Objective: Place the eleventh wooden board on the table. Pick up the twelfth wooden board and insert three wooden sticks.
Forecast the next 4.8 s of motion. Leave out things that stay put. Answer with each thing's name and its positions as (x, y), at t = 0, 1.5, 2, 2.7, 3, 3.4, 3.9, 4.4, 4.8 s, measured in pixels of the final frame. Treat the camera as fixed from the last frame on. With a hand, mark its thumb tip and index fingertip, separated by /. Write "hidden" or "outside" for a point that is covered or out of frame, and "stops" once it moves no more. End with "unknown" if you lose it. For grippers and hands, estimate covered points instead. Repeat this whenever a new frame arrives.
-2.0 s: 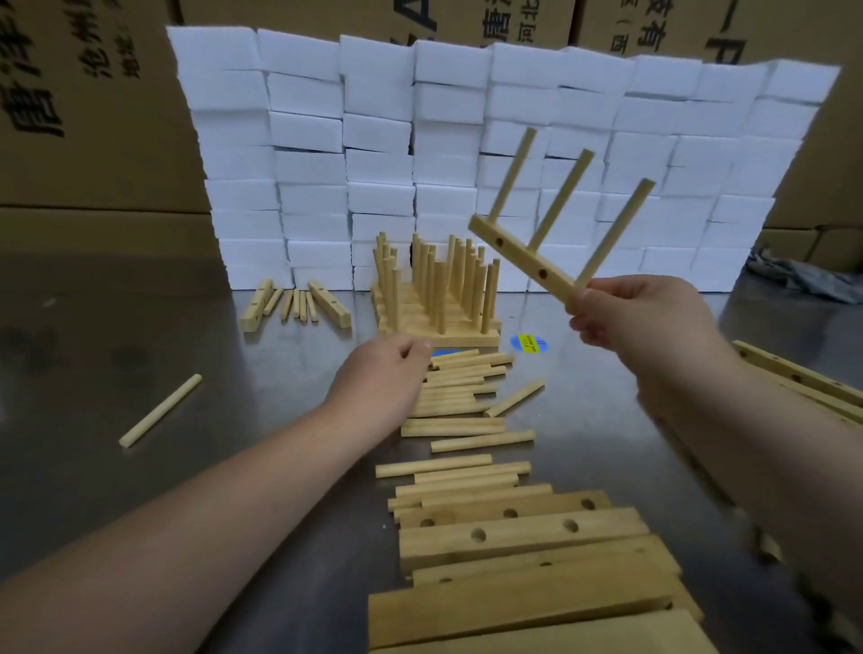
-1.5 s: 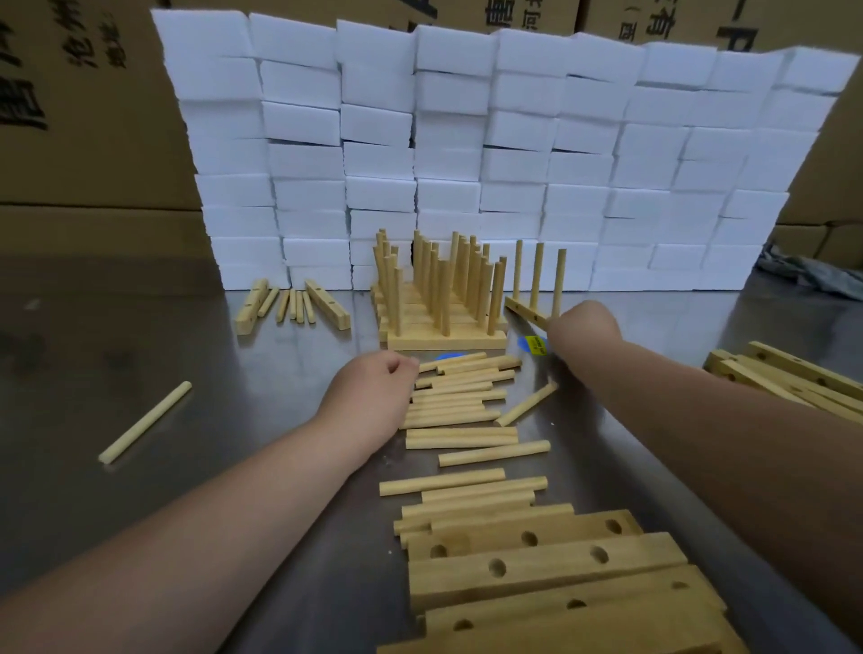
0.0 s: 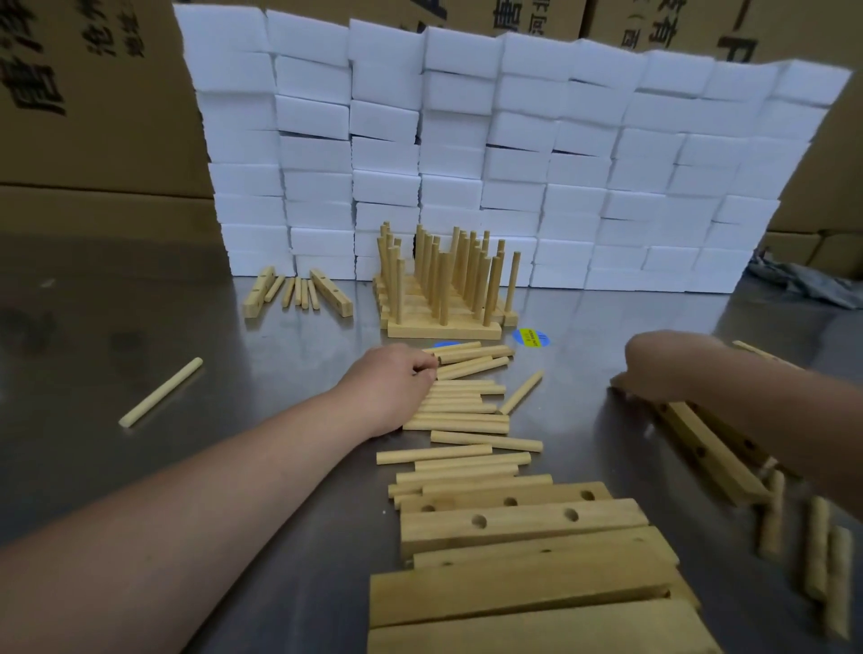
wooden board with drilled holes: (704, 445) (550, 415) (611, 350) (622, 356) (622, 360) (610, 377) (545, 288) (513, 337) (525, 339)
round wooden stick: (458, 367) (440, 296) (518, 256) (525, 254) (534, 261) (535, 280) (474, 206) (440, 246) (457, 255)
left hand: (433, 361)/(442, 360) (404, 282)/(423, 296) (487, 225)/(480, 279) (525, 246)/(530, 243) (526, 251)/(519, 271) (524, 252)/(524, 299) (463, 182)/(463, 226) (451, 225)/(420, 253) (455, 232)/(428, 265)
right hand: (614, 373)/(646, 380) (480, 361)/(496, 392) (579, 240)/(547, 267) (597, 230)/(561, 213) (593, 231)/(560, 214) (582, 252)/(549, 235) (550, 263)/(525, 222) (505, 298)/(479, 277) (513, 299)/(483, 265)

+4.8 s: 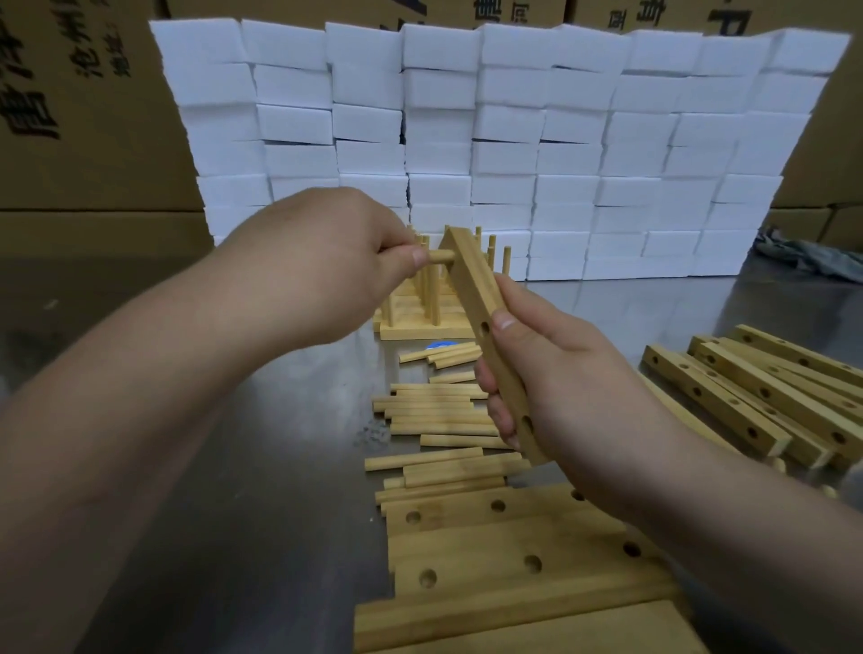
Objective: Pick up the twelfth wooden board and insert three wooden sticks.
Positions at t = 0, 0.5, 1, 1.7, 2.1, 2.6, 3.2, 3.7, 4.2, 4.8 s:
wooden board with drilled holes: (495, 340) (584, 279) (536, 312) (526, 332) (533, 329) (524, 327) (525, 328) (523, 333) (524, 338) (547, 330)
round wooden stick: (429, 256) (530, 184) (463, 223) (455, 257) (458, 255) (434, 245) (427, 246) (422, 264) (421, 270) (468, 257)
round wooden stick: (467, 472) hidden hidden (471, 471) (456, 371) (454, 323) (461, 322) (461, 330) (463, 339) (470, 306)
right hand: (483, 299)/(445, 267) (583, 261)/(558, 275) (531, 290)/(501, 295) (520, 314)/(498, 311) (525, 311)/(502, 309) (517, 305)/(486, 262) (522, 288)/(489, 253) (516, 289)/(485, 268) (521, 294)/(500, 251) (547, 317)/(520, 326)

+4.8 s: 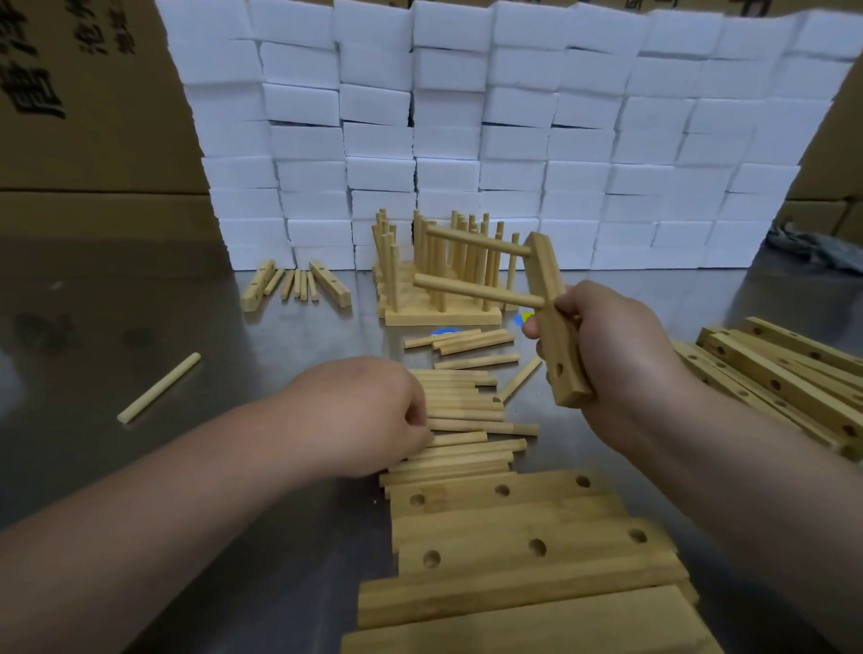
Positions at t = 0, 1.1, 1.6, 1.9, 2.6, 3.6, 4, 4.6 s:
wooden board with drilled holes: (556, 316) (545, 291) (546, 292) (535, 289) (535, 294) (536, 297) (530, 293) (557, 276)
round wooden stick: (477, 240) (465, 218) (462, 222) (443, 216) (440, 224) (445, 222) (439, 222) (484, 190)
round wooden stick: (479, 290) (471, 274) (469, 281) (454, 285) (453, 294) (455, 288) (451, 290) (497, 217)
round wooden stick: (438, 441) (497, 351) (507, 361) (494, 371) (510, 378) (515, 369) (515, 369) (541, 253)
left hand: (439, 420)/(427, 425) (474, 353)/(500, 347) (484, 367)/(496, 373) (502, 376)/(517, 335) (513, 371)/(514, 410) (519, 346)/(494, 391) (513, 359)/(488, 404) (405, 266)/(428, 337)
right hand: (556, 303)/(529, 311) (549, 279)/(513, 277) (548, 278)/(515, 279) (542, 271)/(514, 242) (538, 279)/(513, 248) (536, 276)/(498, 267) (525, 276)/(490, 278) (553, 276)/(536, 279)

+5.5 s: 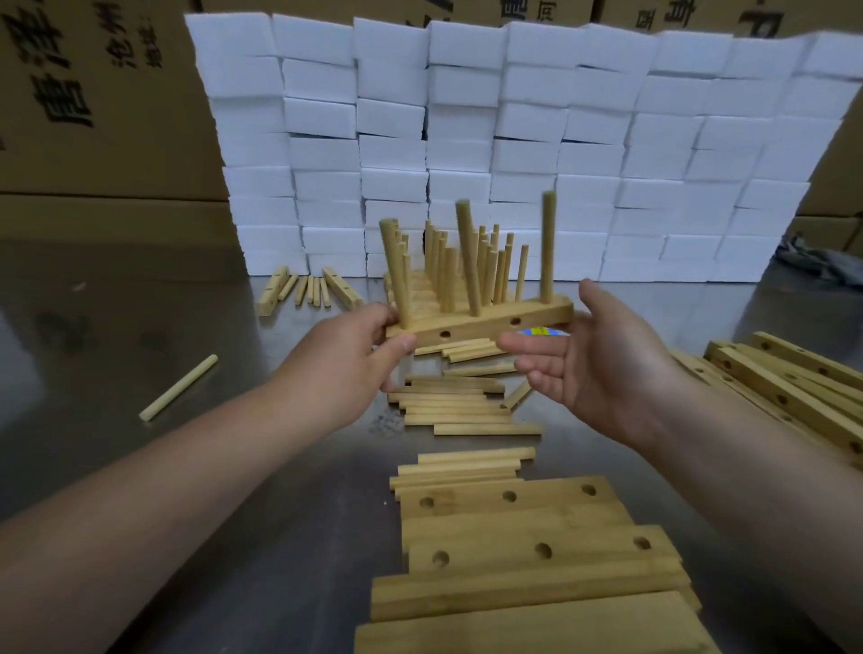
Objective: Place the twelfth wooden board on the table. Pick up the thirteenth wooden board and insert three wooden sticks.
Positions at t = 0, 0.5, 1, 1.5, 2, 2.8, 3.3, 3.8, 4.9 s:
wooden board with drilled holes: (481, 324) (422, 339) (450, 314) (465, 331) stops
wooden board with drilled holes: hidden (696, 422) (696, 422) (696, 422) (675, 404) (646, 378) (601, 336) (588, 348) (507, 282)
round wooden stick: (392, 272) (354, 297) (378, 273) (409, 292) stops
round wooden stick: (468, 258) (411, 289) (427, 269) (454, 291) stops
round wooden stick: (547, 247) (465, 283) (477, 267) (501, 290) (503, 296) (503, 296) (503, 296) (503, 296) hidden
round wooden stick: (450, 345) (450, 345) (450, 345) (450, 345) (456, 346) (429, 302) (503, 286) (493, 281) (429, 241)
left hand: (411, 327)/(416, 329) (360, 340)/(362, 356) (378, 310)/(373, 307) (405, 322)/(395, 328) (431, 351)/(430, 377) (402, 312)/(413, 303) (468, 268)/(467, 301) (470, 266)/(469, 285) (411, 225)/(426, 258)
right hand: (570, 282)/(512, 313) (514, 358)/(505, 369) (499, 372)/(493, 376) (496, 376)/(489, 383) (531, 344)/(512, 327) (617, 326)/(609, 326) (560, 279)/(529, 257) (545, 281)/(517, 251) (520, 301)/(497, 283)

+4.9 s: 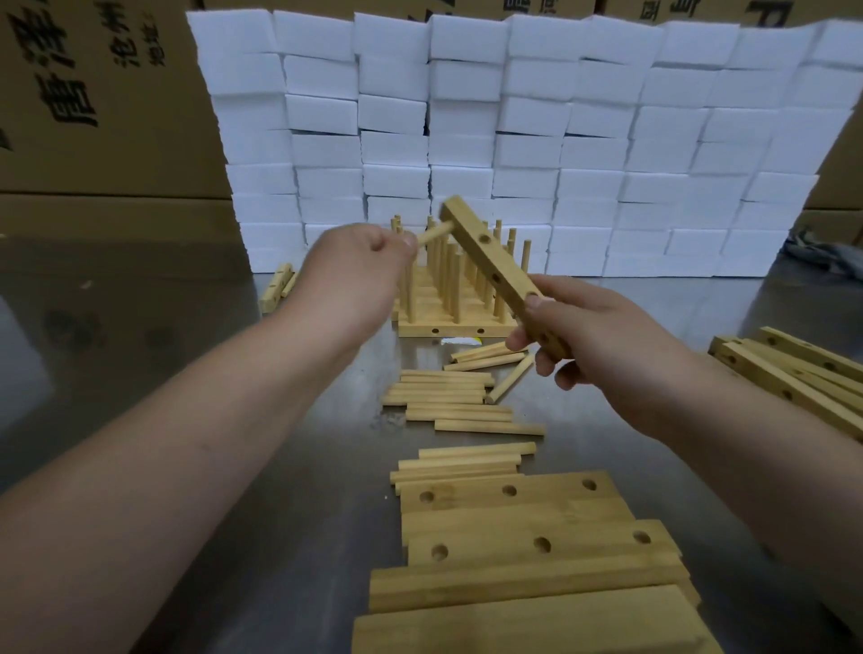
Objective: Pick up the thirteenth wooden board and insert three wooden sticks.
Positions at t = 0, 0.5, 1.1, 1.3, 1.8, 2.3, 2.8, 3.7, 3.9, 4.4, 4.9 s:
wooden board with drilled holes: (506, 276) (524, 284) (538, 280) (545, 276) (530, 277) (523, 283) (520, 277) (544, 308) (546, 311) (545, 306) (549, 303)
round wooden stick: (427, 236) (441, 246) (456, 233) (467, 230) (444, 235) (431, 248) (430, 260) (479, 266) (480, 268) (481, 258) (484, 256)
round wooden stick: (489, 427) (489, 427) (482, 329) (477, 280) (477, 284) (474, 286) (479, 295) (487, 295) (489, 296) (489, 291) (492, 288)
round wooden stick: (460, 415) (460, 415) (460, 415) (460, 415) (460, 415) (460, 415) (460, 415) (466, 408) (463, 409) (506, 343) (514, 340)
left hand: (410, 220)/(426, 253) (458, 327)/(445, 355) (461, 324)/(454, 339) (442, 285)/(445, 305) (444, 283)/(459, 296) (447, 281)/(448, 295) (449, 281)/(451, 334) (465, 409)/(462, 393) (457, 406)/(447, 405) (494, 337)/(494, 348) (509, 339)/(513, 332)
right hand: (521, 296)/(498, 278) (545, 298)/(521, 310) (557, 291)/(530, 286) (563, 290)/(533, 278) (547, 289)/(523, 270) (545, 295)/(509, 273) (547, 295)/(505, 285) (559, 312)/(536, 301) stops

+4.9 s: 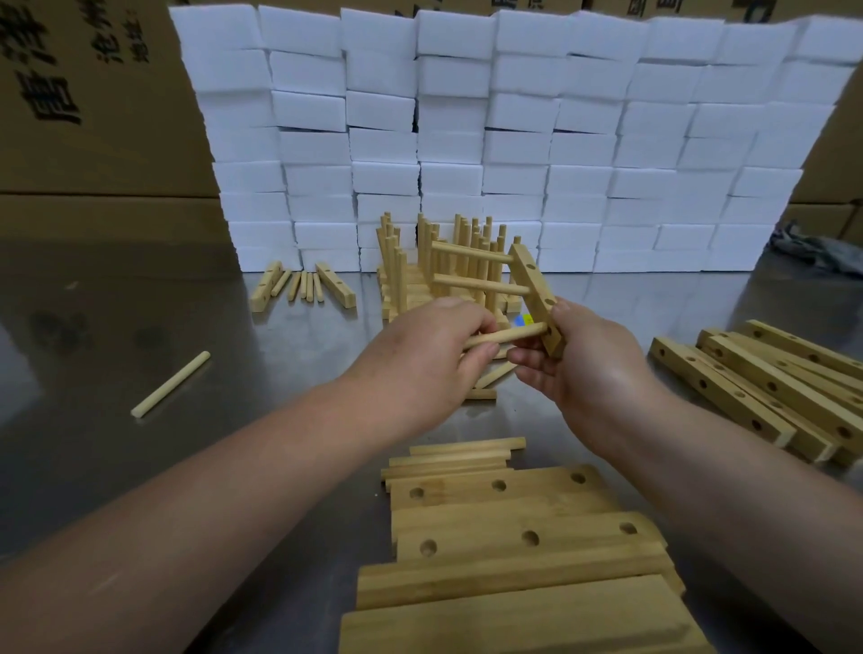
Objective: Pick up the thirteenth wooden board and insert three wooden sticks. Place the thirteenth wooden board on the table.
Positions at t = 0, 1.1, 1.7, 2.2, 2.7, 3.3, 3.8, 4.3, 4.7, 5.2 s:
wooden board with drilled holes: (537, 298) (528, 294) (576, 274) (522, 303) (444, 301) (347, 322) (372, 300) (376, 299) (369, 299) (379, 300)
round wooden stick: (472, 252) (455, 260) (522, 214) (497, 186) (446, 167) (332, 236) (374, 251) (364, 248) (362, 250) (371, 248)
round wooden stick: (481, 285) (470, 298) (522, 248) (492, 218) (440, 198) (334, 257) (372, 263) (368, 260) (365, 264) (373, 261)
round wooden stick: (502, 336) (511, 342) (522, 284) (494, 256) (445, 232) (346, 293) (371, 280) (372, 275) (370, 278) (378, 276)
left hand: (497, 335)/(501, 328) (497, 325)/(492, 356) (439, 219)/(452, 272) (520, 314)/(532, 335) (453, 292)/(457, 307) (353, 324)/(361, 337) (372, 313)/(372, 323) (374, 309)/(362, 315) (367, 306)/(363, 312) (366, 302)/(360, 296)
right hand: (547, 306)/(523, 298) (542, 306)/(511, 300) (580, 286)/(560, 288) (521, 291)/(482, 319) (542, 319)/(520, 323) (515, 351)/(502, 363) (513, 354)/(500, 365) stops

